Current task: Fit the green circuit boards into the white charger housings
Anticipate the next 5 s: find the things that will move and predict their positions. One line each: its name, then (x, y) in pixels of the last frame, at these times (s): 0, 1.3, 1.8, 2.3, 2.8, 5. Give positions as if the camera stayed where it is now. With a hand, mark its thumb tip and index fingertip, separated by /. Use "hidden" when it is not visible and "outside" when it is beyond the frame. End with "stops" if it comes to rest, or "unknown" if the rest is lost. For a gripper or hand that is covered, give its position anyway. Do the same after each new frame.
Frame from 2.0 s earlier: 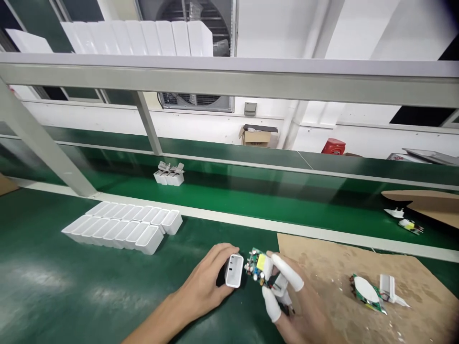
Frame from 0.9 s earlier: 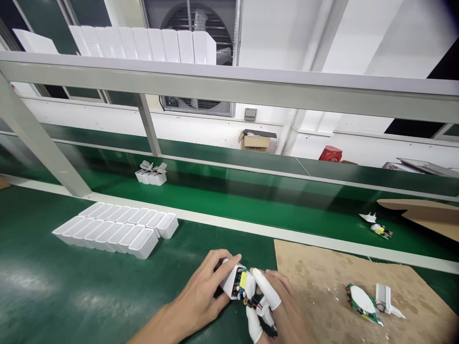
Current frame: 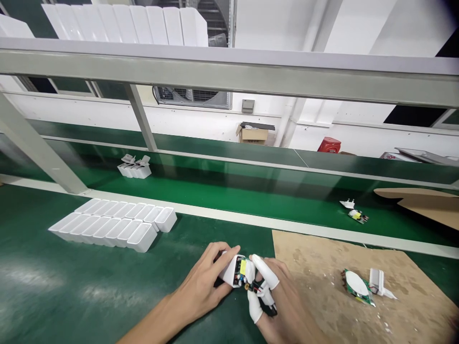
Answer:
white charger housing: (232, 271) (240, 270) (240, 270) (240, 271) (242, 275) hidden
left hand: (226, 274)/(240, 248) (238, 289)/(223, 236) (233, 270)/(235, 256) (241, 294)/(231, 241) (240, 286)/(233, 247) unknown
right hand: (261, 290)/(254, 260) (250, 283)/(233, 275) (253, 282)/(243, 268) (250, 275)/(243, 258) (252, 269)/(239, 264) unknown

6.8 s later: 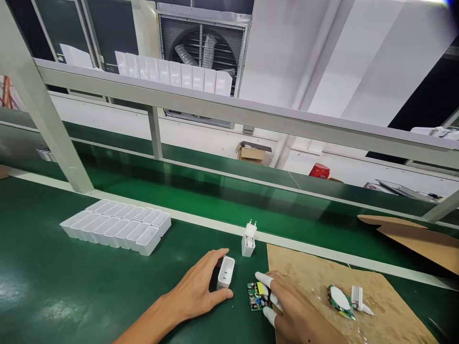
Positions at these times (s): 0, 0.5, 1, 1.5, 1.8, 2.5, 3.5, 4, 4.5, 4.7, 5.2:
white charger housing: (225, 273) (227, 270) (232, 272) (234, 274) (234, 274) (237, 276) (234, 275) (236, 276) (238, 275) (238, 281) (246, 284)
green circuit board with plug cap: (258, 295) (253, 285) (250, 274) (249, 274) (250, 274) (253, 273) (241, 273) (236, 272) hidden hidden hidden
left hand: (225, 292)/(228, 252) (221, 291)/(227, 247) (222, 283)/(235, 250) (224, 283)/(237, 252) (223, 282)/(237, 252) (227, 285)/(240, 253) (233, 292)/(227, 244) (230, 279)/(232, 260) (230, 277)/(229, 273) (238, 296)/(230, 254) (240, 292)/(245, 266)
right hand: (275, 309)/(259, 274) (274, 306)/(259, 271) (264, 297)/(256, 269) (263, 299)/(256, 271) (265, 297)/(256, 269) (265, 298)/(256, 269) (246, 286)/(236, 271) (247, 289)/(236, 272) (247, 296)/(231, 280) (244, 287)/(237, 271) (255, 277)/(239, 278)

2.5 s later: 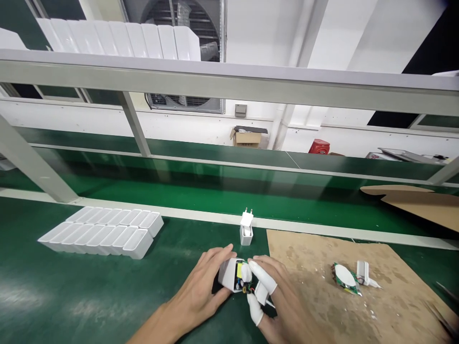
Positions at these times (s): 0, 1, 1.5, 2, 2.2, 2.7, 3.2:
white charger housing: (229, 274) (227, 273) (229, 274) (231, 273) (232, 279) (239, 283) (238, 283)
green circuit board with plug cap: (242, 274) (232, 273) (228, 273) hidden hidden hidden hidden
left hand: (223, 280)/(233, 247) (229, 289)/(220, 239) (225, 276)/(225, 256) (224, 274)/(223, 270) (234, 293)/(223, 250) (235, 289)/(237, 263) (236, 293)/(235, 262)
right hand: (263, 292)/(250, 264) (242, 281)/(228, 269) (245, 283)/(231, 268) (245, 290)/(227, 276) (241, 282)/(233, 265) (251, 271)/(236, 272) (249, 272)/(236, 271)

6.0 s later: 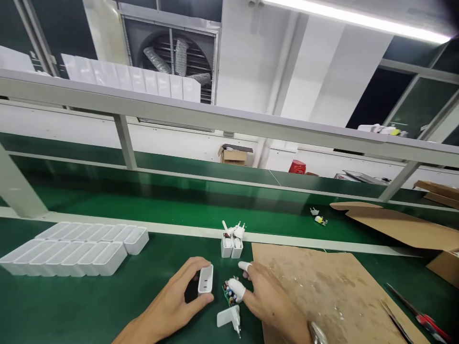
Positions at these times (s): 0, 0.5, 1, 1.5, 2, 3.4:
white charger housing: (206, 280) (208, 280) (208, 281) (207, 283) (208, 284) (220, 285)
green circuit board with plug cap: (232, 291) (227, 290) (228, 291) (220, 281) stops
left hand: (206, 291)/(211, 267) (205, 301)/(208, 261) (206, 302)/(209, 258) (203, 293)/(212, 257) (203, 293)/(214, 258) (211, 309)/(218, 262)
right hand: (237, 283)/(237, 272) (239, 324)/(230, 290) (245, 315)/(231, 278) (241, 297)/(230, 270) (240, 299)/(230, 272) (239, 294)/(229, 278)

